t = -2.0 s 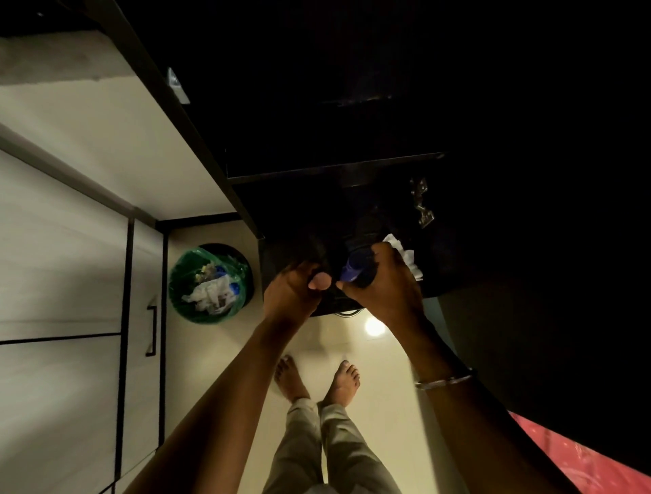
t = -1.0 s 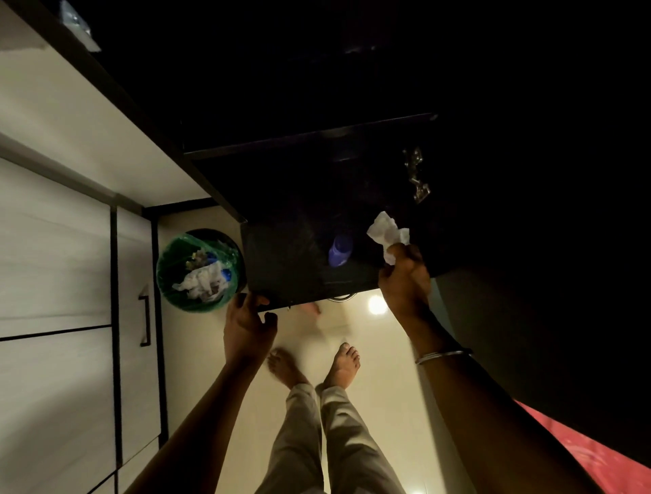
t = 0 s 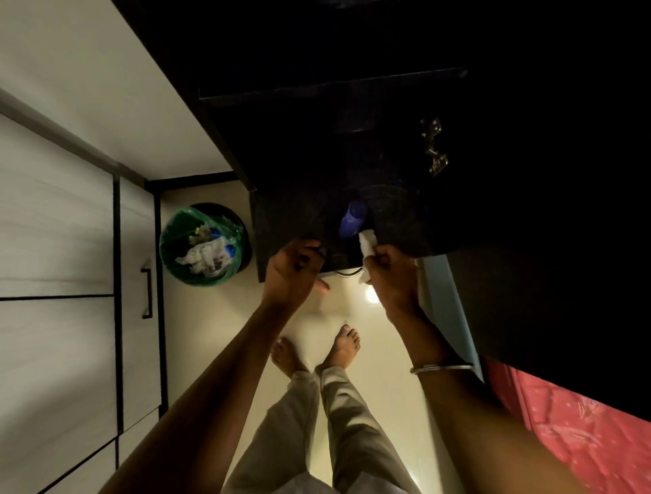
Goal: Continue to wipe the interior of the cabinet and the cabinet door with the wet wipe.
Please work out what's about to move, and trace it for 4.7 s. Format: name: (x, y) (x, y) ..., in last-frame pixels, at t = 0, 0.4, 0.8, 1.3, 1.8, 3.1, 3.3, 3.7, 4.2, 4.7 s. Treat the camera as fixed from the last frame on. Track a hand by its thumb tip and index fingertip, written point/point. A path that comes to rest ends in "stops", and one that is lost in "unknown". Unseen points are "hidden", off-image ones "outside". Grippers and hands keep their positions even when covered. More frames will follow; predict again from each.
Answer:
white wet wipe: (367, 251) (309, 273) (296, 299) (299, 307) (297, 299) (295, 270) (279, 267) (269, 262) (279, 107) outside
small peach-pink bottle: (321, 286) (321, 286) (321, 286) (321, 286) (316, 284) (315, 231) (308, 231) (312, 236) stops
left hand: (320, 254)/(319, 248) (303, 270)/(308, 271) (288, 296)/(292, 296) (295, 305)/(298, 300) (294, 297)/(298, 294) (288, 259)/(293, 253) (271, 254)/(273, 253) (258, 246)/(262, 245) (277, 114)/(309, 122) (153, 29)/outside
right hand: (365, 259)/(366, 254) (330, 294)/(328, 286) (334, 319)/(330, 315) (325, 302)/(327, 295) (322, 289)/(324, 287) (307, 261)/(317, 241) (305, 248)/(317, 229) (319, 257)/(326, 240) (294, 154)/(288, 95) (427, 14)/(419, 27)

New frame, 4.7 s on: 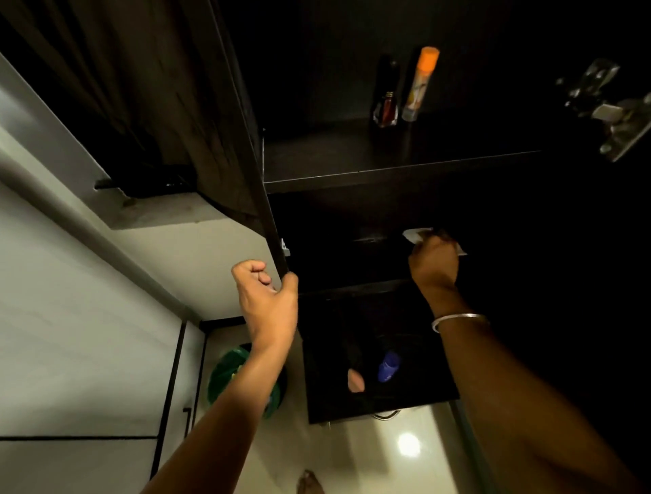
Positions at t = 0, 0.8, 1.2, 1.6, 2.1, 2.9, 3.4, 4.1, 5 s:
white wet wipe: (427, 238) (421, 242) (372, 243) (313, 251) (301, 267) (333, 277) (350, 261) (425, 239) (315, 265)
left hand: (288, 275)/(263, 262) (302, 279)/(303, 282) (300, 281)/(303, 284) (304, 292)/(303, 286) (298, 301)/(292, 310) (300, 274)/(299, 293) (309, 283)/(297, 313) (295, 272)/(280, 299) (288, 282)/(277, 301)
right hand: (422, 247)/(419, 249) (386, 251)/(384, 251) (381, 259)/(372, 245) (304, 269)/(298, 255) (309, 289)/(303, 266) (325, 311)/(327, 278) (351, 279)/(363, 255) (414, 248)/(411, 244) (308, 289)/(315, 259)

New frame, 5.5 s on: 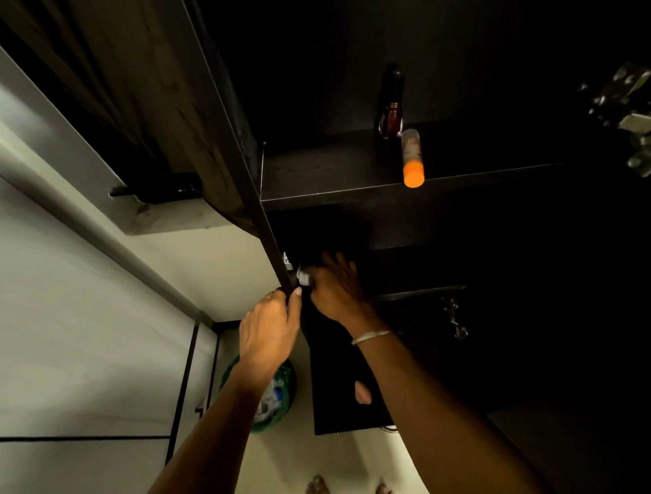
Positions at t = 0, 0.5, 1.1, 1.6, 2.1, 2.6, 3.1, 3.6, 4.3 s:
white wet wipe: (305, 277) (318, 287) (326, 307) (417, 250) (415, 256) (399, 281) (331, 288) (287, 261) (408, 273)
left hand: (297, 289)/(284, 316) (297, 291)/(283, 316) (298, 292)/(285, 317) (297, 291)/(286, 317) (297, 292)/(286, 315) (297, 292)/(285, 317) (269, 290)/(277, 286) (238, 275)/(249, 269) (299, 292)/(289, 289)
right hand: (316, 288)/(301, 273) (331, 304)/(331, 274) (348, 309)/(335, 288) (419, 259)/(433, 263) (389, 268)/(419, 252) (394, 297)/(396, 268) (339, 288)/(318, 280) (282, 297)/(272, 276) (388, 286)/(387, 268)

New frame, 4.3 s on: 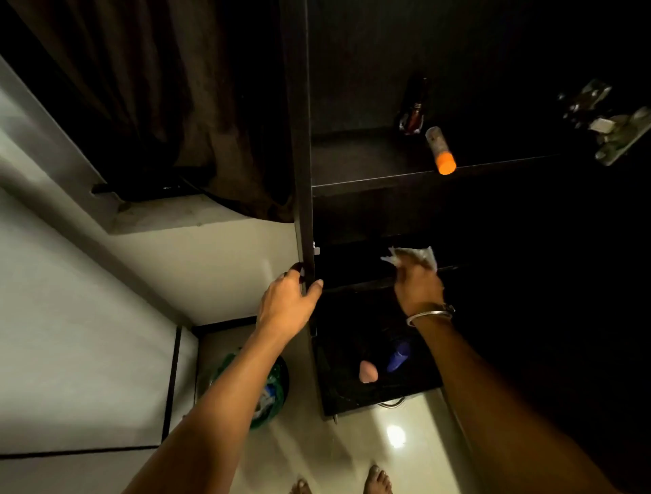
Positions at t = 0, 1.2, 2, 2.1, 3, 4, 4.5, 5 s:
white wet wipe: (412, 257) (417, 237) (447, 239) (411, 246) (319, 278) (414, 242) (451, 252) (427, 261)
left hand: (319, 277)/(305, 276) (315, 277)/(307, 302) (314, 277)/(307, 299) (313, 277)/(307, 299) (316, 278)/(308, 298) (353, 292)/(349, 289) (350, 303)/(349, 284) (346, 300)/(351, 286)
right hand: (395, 269)/(392, 253) (415, 249)/(410, 235) (426, 252)/(436, 242) (396, 263)/(404, 248) (332, 296)/(314, 272) (407, 257)/(411, 237) (427, 261)/(456, 252) (428, 284)/(418, 255)

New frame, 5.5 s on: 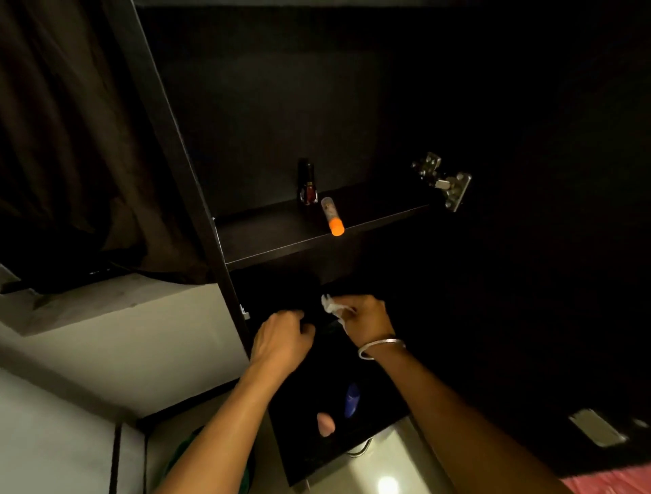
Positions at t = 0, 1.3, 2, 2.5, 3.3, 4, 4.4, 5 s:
white wet wipe: (334, 307) (320, 126) (281, 157) (291, 155) (321, 128) hidden outside outside
lip balm tube with orange cap: (333, 217) (333, 217) (332, 170) stops
left hand: (308, 323)/(306, 313) (318, 148)/(332, 133) (283, 166)/(291, 151) (292, 154)/(299, 144) (325, 126)/(338, 119) outside outside outside
right hand: (331, 308)/(324, 303) (367, 222)/(324, 207) (331, 170)/(333, 161) (328, 175)/(339, 164) (367, 132)/(371, 113) unknown

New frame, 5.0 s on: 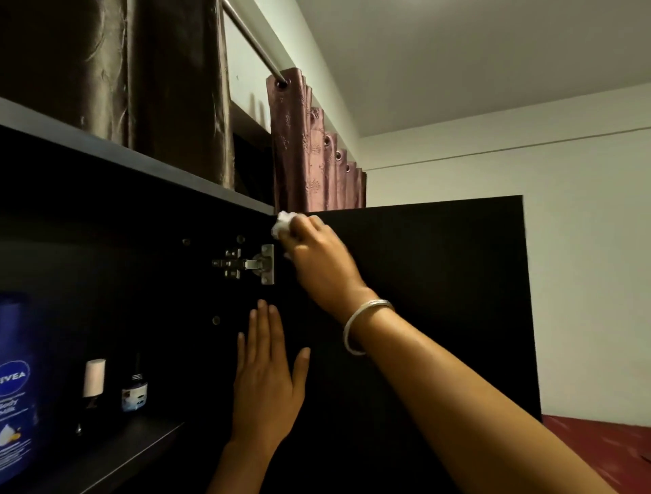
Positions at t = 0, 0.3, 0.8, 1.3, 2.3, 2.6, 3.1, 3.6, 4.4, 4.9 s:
white wet wipe: (284, 225) (487, 192) (457, 194) (347, 208) (334, 288) (391, 309) (457, 293) (315, 314) (269, 484) (366, 493)
left hand: (305, 347)/(268, 307) (311, 343)/(275, 307) (312, 346)/(273, 307) (288, 347)/(269, 302) (263, 335)/(257, 327) (336, 363)/(323, 321) (374, 360)/(347, 316) (269, 383)/(252, 375) (235, 387)/(227, 400) (309, 393)/(293, 372)
right hand: (297, 250)/(289, 235) (468, 221)/(476, 191) (430, 215)/(421, 195) (313, 261)/(334, 218) (349, 332)/(349, 281) (391, 383)/(385, 323) (430, 387)/(438, 325) (341, 353)/(316, 317) outside outside/(373, 478)

